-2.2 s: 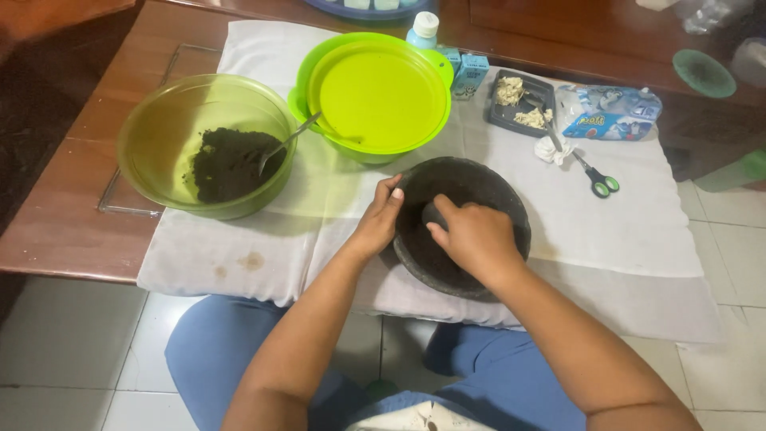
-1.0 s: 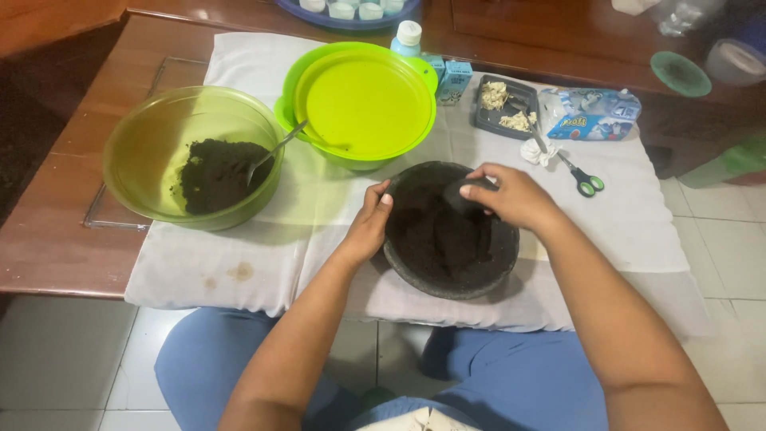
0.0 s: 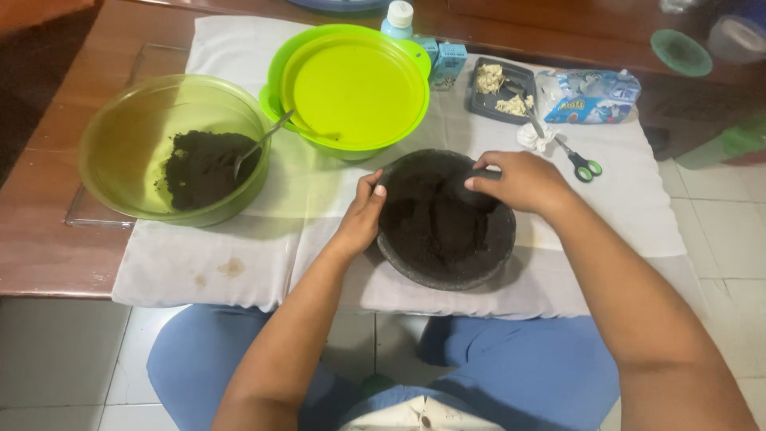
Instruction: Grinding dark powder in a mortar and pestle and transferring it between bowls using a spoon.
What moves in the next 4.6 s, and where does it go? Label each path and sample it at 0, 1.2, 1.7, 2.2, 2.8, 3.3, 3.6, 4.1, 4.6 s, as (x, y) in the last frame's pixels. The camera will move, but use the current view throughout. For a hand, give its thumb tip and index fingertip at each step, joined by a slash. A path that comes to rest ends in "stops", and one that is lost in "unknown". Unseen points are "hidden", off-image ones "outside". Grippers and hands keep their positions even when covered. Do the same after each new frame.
dark stone pestle: (481, 187) (455, 243) (490, 218) (452, 239) (443, 210) (448, 226) (465, 182) (428, 177) (442, 229)
right hand: (473, 185)/(479, 176) (457, 254)/(457, 231) (490, 217)/(493, 206) (451, 255)/(459, 228) (445, 222)/(448, 198) (449, 239)/(450, 212) (464, 180)/(470, 170) (420, 178)/(429, 165) (444, 244)/(446, 217)

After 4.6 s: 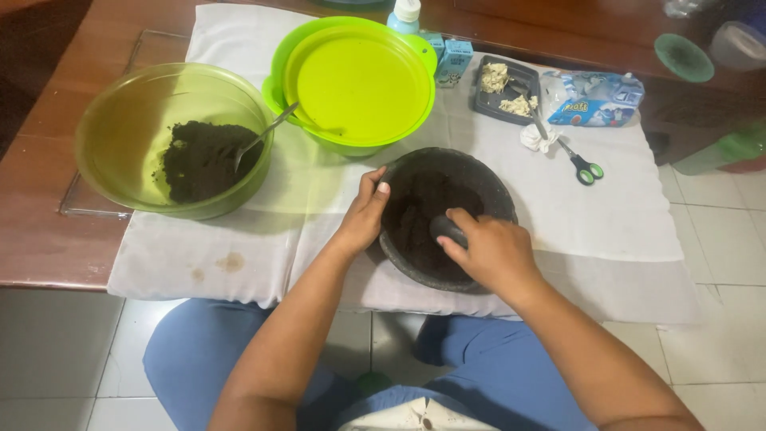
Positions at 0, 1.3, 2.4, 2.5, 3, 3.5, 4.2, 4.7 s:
dark stone pestle: (446, 229) (424, 231) (450, 230) (444, 230) (482, 226) (462, 231) (440, 222) (483, 194)
right hand: (449, 243)/(452, 217) (423, 239)/(425, 223) (450, 242)/(448, 217) (446, 243)/(447, 218) (482, 238)/(483, 215) (465, 243)/(470, 220) (443, 232)/(453, 212) (484, 187)/(488, 182)

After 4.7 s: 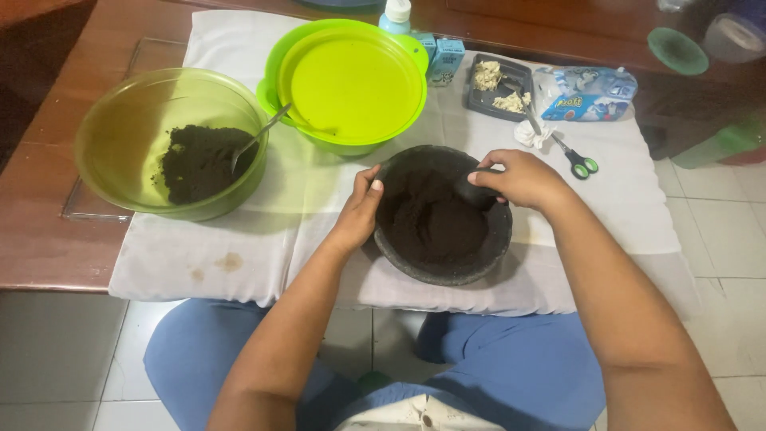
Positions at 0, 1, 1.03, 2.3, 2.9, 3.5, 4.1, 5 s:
dark stone pestle: (478, 188) (482, 204) (480, 212) (457, 227) (447, 215) (443, 176) (418, 188) (421, 203)
right hand: (478, 181)/(482, 176) (476, 202)/(483, 194) (474, 208)/(480, 200) (460, 221)/(463, 213) (447, 223)/(452, 203) (438, 180)/(442, 167) (414, 199)/(412, 180) (421, 214)/(426, 192)

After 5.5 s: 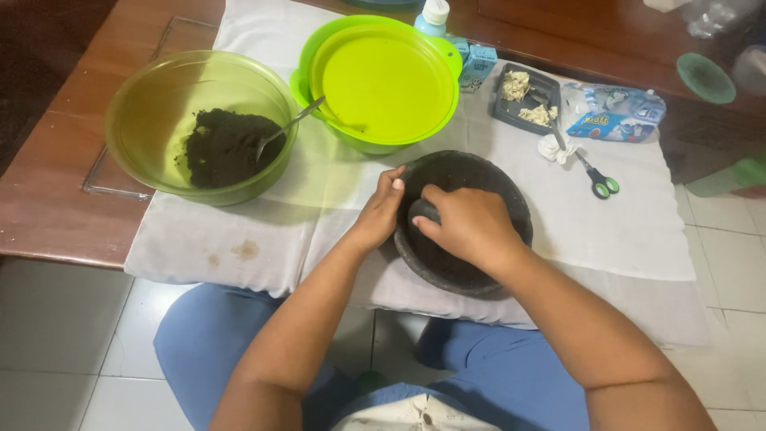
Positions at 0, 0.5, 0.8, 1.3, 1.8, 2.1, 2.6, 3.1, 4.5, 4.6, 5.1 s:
dark stone pestle: (423, 214) (435, 187) (426, 204) (431, 240) (449, 253) (473, 228) (476, 222) (466, 217) (452, 220) (435, 227) (439, 250)
right hand: (425, 222)/(430, 202) (435, 186)/(443, 177) (427, 196)/(433, 191) (437, 254)/(439, 228) (455, 265)/(455, 238) (476, 241)/(474, 215) (481, 233)/(478, 210) (469, 215)/(470, 205) (455, 220)/(459, 208) (433, 229)/(437, 216) (443, 262)/(448, 243)

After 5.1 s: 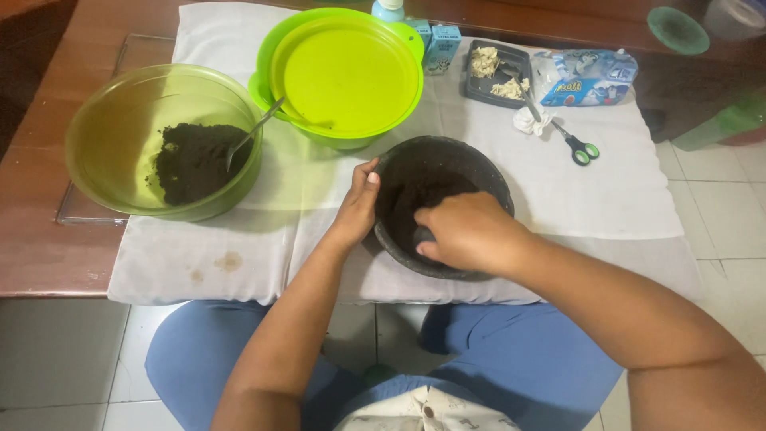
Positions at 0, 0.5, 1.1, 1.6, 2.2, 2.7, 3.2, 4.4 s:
dark stone pestle: (424, 237) (475, 242) (441, 175) (434, 214) (434, 190) (418, 209) (444, 211) (405, 201)
right hand: (428, 249)/(432, 230) (480, 251)/(473, 228) (439, 174)/(445, 165) (434, 228)/(441, 202) (436, 195)/(441, 177) (422, 217)/(424, 198) (447, 219)/(449, 197) (408, 212)/(412, 190)

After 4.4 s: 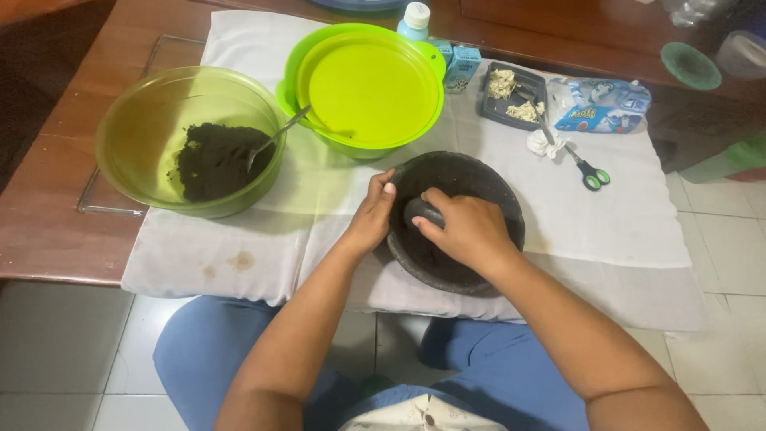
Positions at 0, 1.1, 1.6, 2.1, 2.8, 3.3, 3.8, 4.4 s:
dark stone pestle: (421, 213) (464, 231) (440, 209) (472, 224) (505, 233) (511, 224) (456, 204) (414, 210)
left hand: (389, 182)/(397, 169) (387, 181)/(394, 170) (385, 179)/(394, 168) (389, 180)/(393, 166) (505, 247)/(476, 250) (507, 213)/(493, 224) (456, 190)/(452, 204) (409, 200)/(409, 217)
right hand: (424, 224)/(428, 202) (465, 237)/(466, 217) (441, 215)/(443, 196) (471, 231)/(477, 209) (486, 240)/(526, 222) (488, 253)/(537, 224) (521, 231)/(537, 203) (418, 120)/(417, 98)

